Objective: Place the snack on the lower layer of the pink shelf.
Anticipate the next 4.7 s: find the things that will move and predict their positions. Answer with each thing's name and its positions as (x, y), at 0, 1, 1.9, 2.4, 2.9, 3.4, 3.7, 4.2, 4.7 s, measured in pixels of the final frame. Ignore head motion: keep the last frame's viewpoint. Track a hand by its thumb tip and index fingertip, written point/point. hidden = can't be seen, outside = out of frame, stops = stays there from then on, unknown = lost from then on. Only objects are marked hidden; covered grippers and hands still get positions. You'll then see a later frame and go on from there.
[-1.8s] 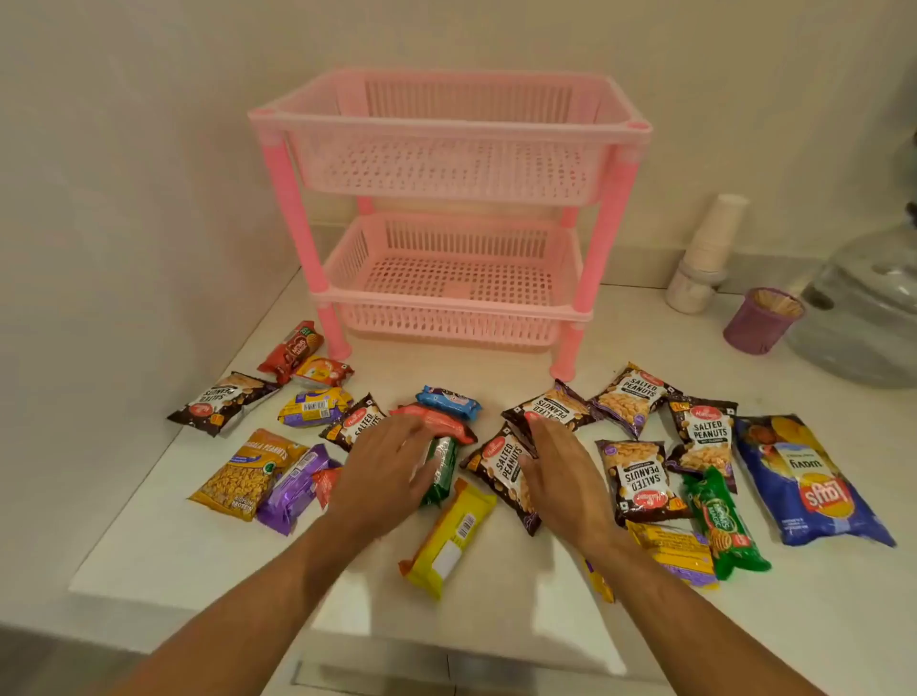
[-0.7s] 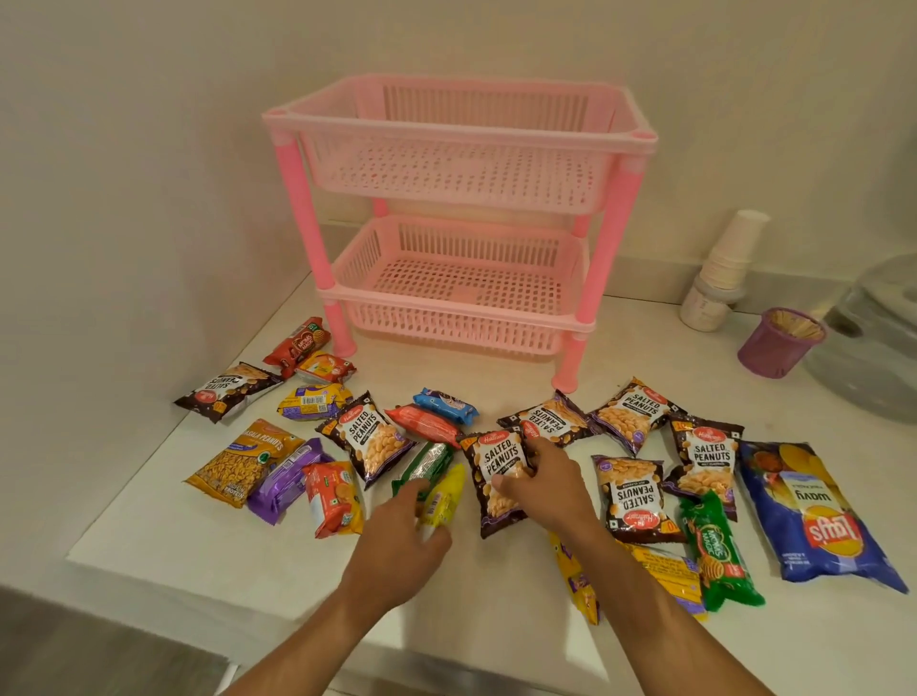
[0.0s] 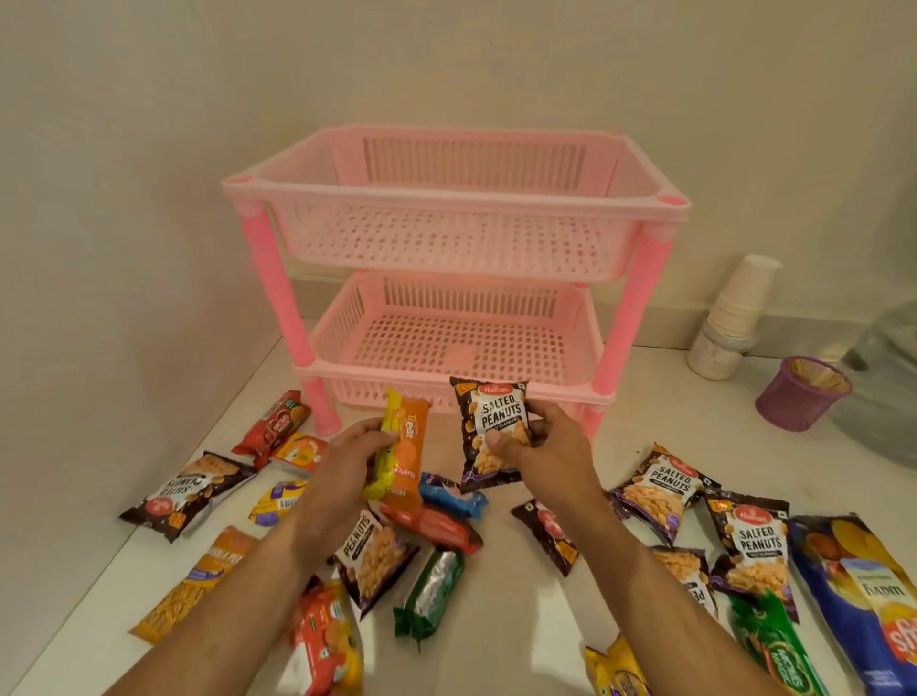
yellow and orange biscuit pack: (400, 451) (388, 330) stops
salted peanuts packet: (493, 429) (427, 330) stops
salted peanuts packet: (546, 531) (546, 531) (546, 531) (546, 531) (574, 520) (519, 482) (470, 448) (417, 349) (415, 344)
salted peanuts packet: (663, 489) (663, 489) (663, 489) (663, 489) (663, 489) (650, 475) (629, 466) (543, 432) (514, 330)
left hand: (394, 434)/(402, 423) (384, 312)/(401, 304) (408, 315)/(418, 307) (541, 472)/(534, 445) (567, 522)/(552, 511) (510, 485)/(508, 466) (453, 447)/(452, 410) (404, 325)/(405, 311) (427, 309)/(440, 310)
right hand: (489, 434)/(509, 405) (428, 322)/(443, 307) (457, 325)/(473, 307) (572, 478)/(584, 456) (620, 502)/(631, 485) (643, 494)/(673, 477) (631, 476)/(644, 465) (559, 446)/(571, 430) (518, 338)/(531, 328)

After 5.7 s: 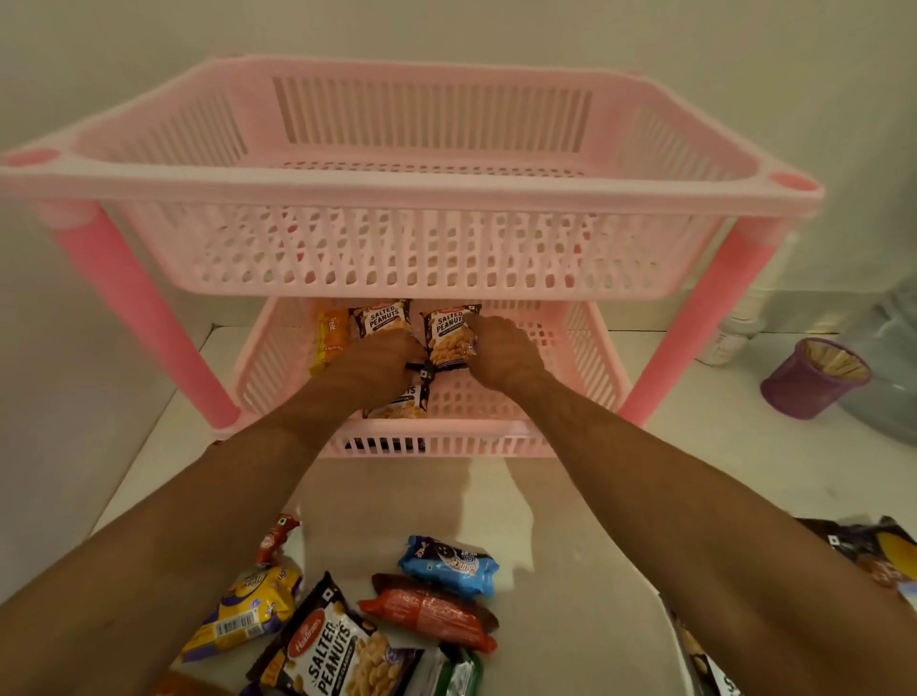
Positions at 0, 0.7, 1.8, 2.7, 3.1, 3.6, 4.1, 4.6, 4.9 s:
blue Lay's chips bag: (891, 560) (891, 560) (891, 560) (852, 582) (837, 554) (584, 547) (494, 535) (473, 375) (501, 340)
left hand: (417, 371)/(425, 350) (415, 380)/(412, 336) (505, 472)/(474, 401) (489, 491)/(469, 400) (501, 491)/(474, 401) (586, 489)/(556, 418) (522, 602)/(507, 522) (486, 353)/(457, 343) (509, 307)/(473, 304)
right hand: (475, 359)/(462, 323) (456, 376)/(443, 333) (874, 566)/(879, 542) outside outside (654, 651)/(640, 577) (523, 608)/(482, 528) (555, 376)/(564, 335) (559, 413)/(556, 423)

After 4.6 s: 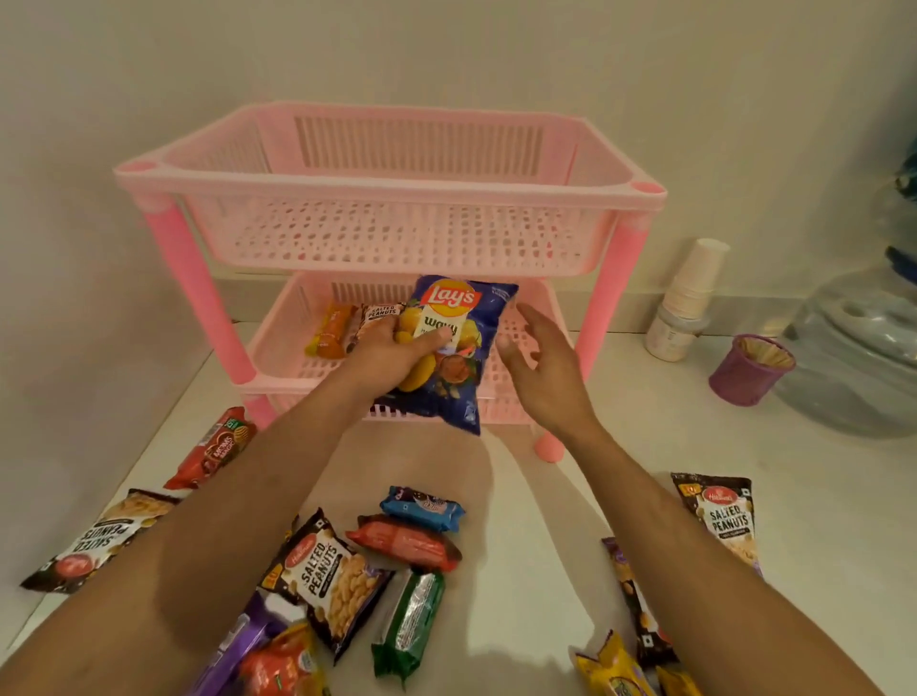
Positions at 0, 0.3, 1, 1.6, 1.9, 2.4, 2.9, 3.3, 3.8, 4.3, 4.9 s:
blue Lay's chips bag: (446, 349) (475, 328) (498, 350) (504, 343) stops
salted peanuts packet: (721, 517) (721, 517) (721, 517) (721, 517) (721, 517) (718, 507) (696, 501) (638, 447) (481, 378) (439, 347) (427, 364)
left hand: (450, 321)/(431, 317) (477, 295)/(451, 297) (505, 340)/(474, 309) (487, 337)/(466, 337) (421, 388)/(405, 369) (430, 423)/(408, 371) (416, 431)/(406, 365) (422, 441)/(407, 365) (410, 447)/(403, 371) (391, 431)/(394, 375) (396, 430)/(396, 374)
right hand: (502, 339)/(514, 311) (515, 379)/(513, 389) (500, 377)/(502, 396) (527, 394)/(520, 377) (566, 461)/(565, 451) (716, 509)/(742, 507) (686, 506)/(712, 499) (628, 460)/(657, 435) (472, 364)/(492, 360) (430, 336)/(459, 344) (420, 346)/(433, 316)

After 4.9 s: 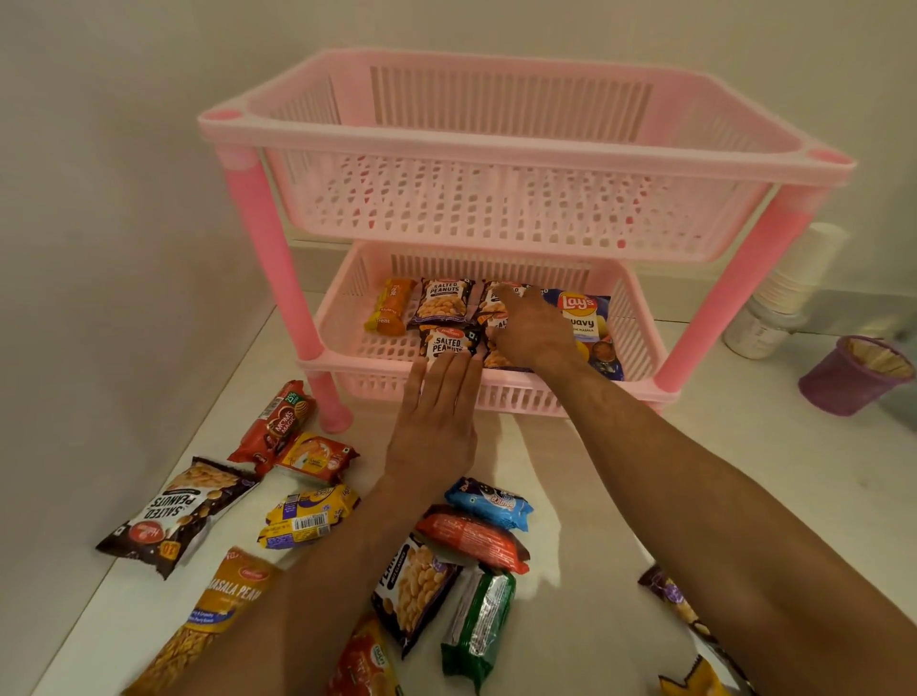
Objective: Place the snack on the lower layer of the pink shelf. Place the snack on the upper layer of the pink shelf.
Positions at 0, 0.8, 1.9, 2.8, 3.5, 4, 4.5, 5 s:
salted peanuts packet: (496, 349) (486, 332) (484, 346) (488, 341) (509, 352) stops
small blue biscuit pack: (490, 502) (490, 502) (447, 436) hidden (389, 345) stops
salted peanuts packet: (414, 585) (414, 585) (414, 585) (414, 585) (414, 585) (416, 580) (415, 576) (410, 543)
red biscuit pack: (474, 538) (474, 538) (474, 538) (474, 538) (474, 538) (466, 542) (459, 530) (497, 517)
green and silver biscuit pack: (479, 624) (479, 624) (479, 624) (479, 624) (479, 624) (479, 624) (468, 617) (491, 565)
left hand: (465, 420)/(469, 360) (471, 456)/(463, 415) (458, 442)/(443, 427) (399, 349)/(373, 334) (396, 359)/(392, 348) (396, 588)/(424, 508) (378, 596)/(418, 511) (398, 571)/(395, 522)
right hand: (489, 329)/(503, 296) (451, 331)/(466, 315) (466, 340)/(478, 352) (472, 339)/(481, 347) (473, 345)/(476, 343) (469, 597)/(454, 543) (491, 648)/(465, 581) (496, 621)/(496, 559)

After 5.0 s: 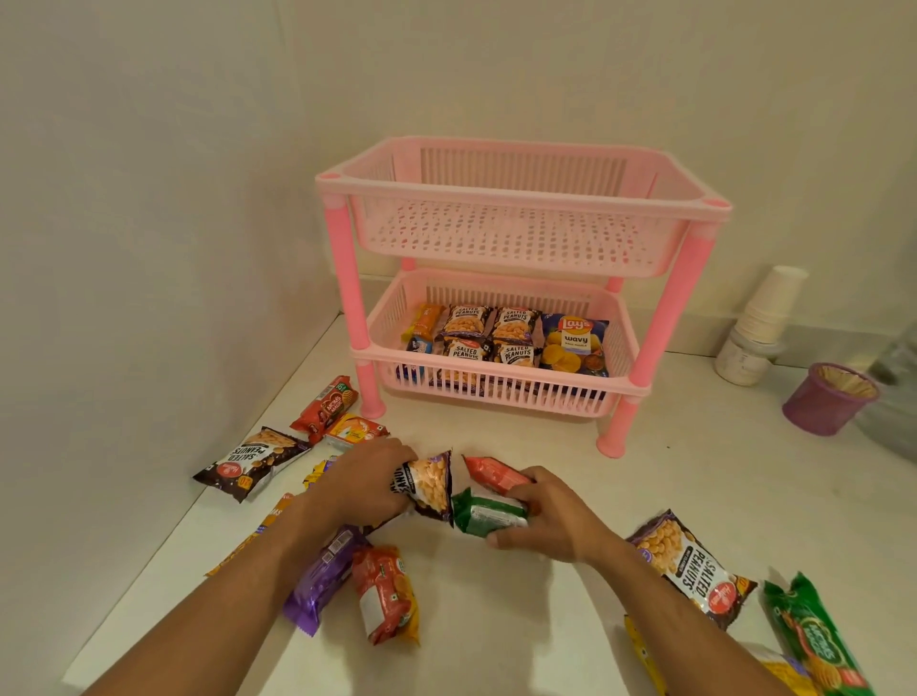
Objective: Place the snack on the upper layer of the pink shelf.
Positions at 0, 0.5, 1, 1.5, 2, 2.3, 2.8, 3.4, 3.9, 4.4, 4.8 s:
salted peanuts packet: (426, 484) (413, 333) (429, 131) (447, 112) (426, 192) (406, 220) stops
red biscuit pack: (496, 475) (526, 306) (597, 80) (581, 88) (510, 150) (500, 185) (493, 191) (508, 205) (511, 228) stops
green and silver biscuit pack: (489, 514) (507, 352) (552, 130) (548, 115) (486, 174) (469, 206) (456, 220) stops
yellow masala peanuts packet: (261, 527) (261, 527) (261, 527) (261, 527) (261, 527) (261, 527) (261, 527) (261, 527) (261, 527) (261, 527) (285, 539)
left hand: (415, 505)/(415, 472) (422, 353)/(411, 312) (439, 157)/(418, 128) (451, 135)/(422, 127) (433, 206)/(409, 176) (425, 212)/(424, 208) (469, 191)/(436, 190) (481, 201)/(466, 196) (457, 109)/(435, 119) (355, 364)/(348, 347) (295, 527)/(271, 489)
right hand: (487, 541)/(493, 510) (500, 382)/(510, 347) (536, 163)/(562, 155) (533, 130)/(560, 137) (481, 181)/(517, 172) (469, 207)/(503, 214) (488, 218)/(478, 228) (503, 218)/(490, 209) (490, 127)/(498, 132) (383, 366)/(377, 338) (331, 571)/(369, 511)

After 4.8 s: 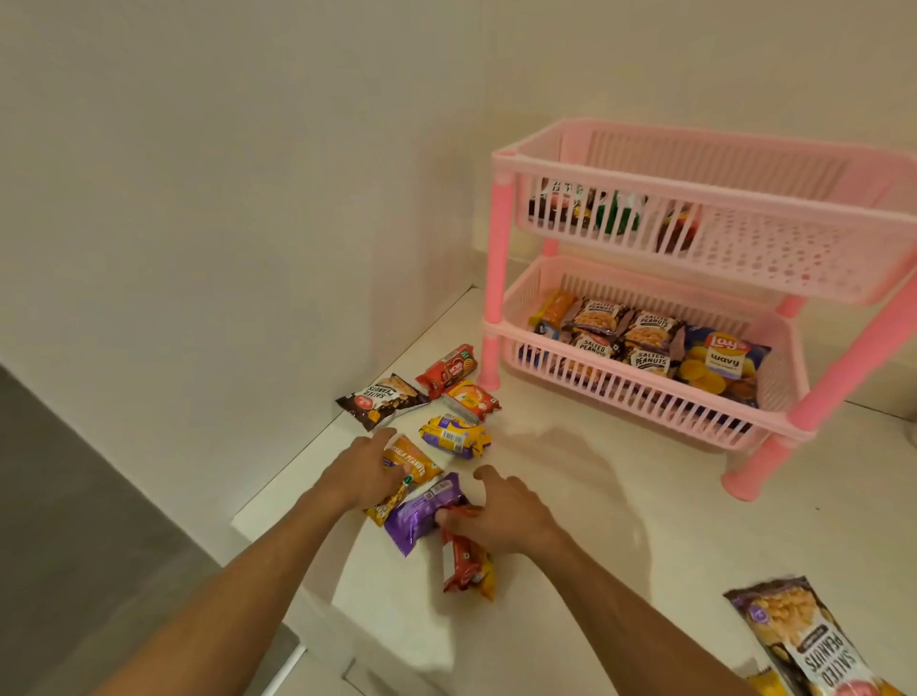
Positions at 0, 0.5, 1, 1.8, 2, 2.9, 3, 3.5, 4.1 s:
yellow masala peanuts packet: (401, 474) (394, 489) (393, 501) (558, 284) (668, 207) (766, 202) (767, 208) (742, 239) (743, 238)
red and yellow snack pack: (466, 555) (487, 549) (517, 533) (699, 321) (806, 235) (821, 204) (818, 209) (825, 228) hidden
left hand: (408, 467)/(393, 429) (394, 484)/(375, 460) (406, 499)/(382, 470) (556, 287)/(532, 239) (658, 213)/(621, 164) (765, 203)/(738, 202) (765, 207)/(736, 208) (784, 207)/(737, 200) (704, 155)/(705, 146)
right hand: (434, 513)/(472, 474) (460, 523)/(488, 489) (491, 505)/(513, 478) (654, 296)/(680, 266) (764, 209)/(781, 191) (785, 211)/(815, 214) (785, 220)/(813, 221) (781, 216)/(820, 229) (787, 153)/(801, 152)

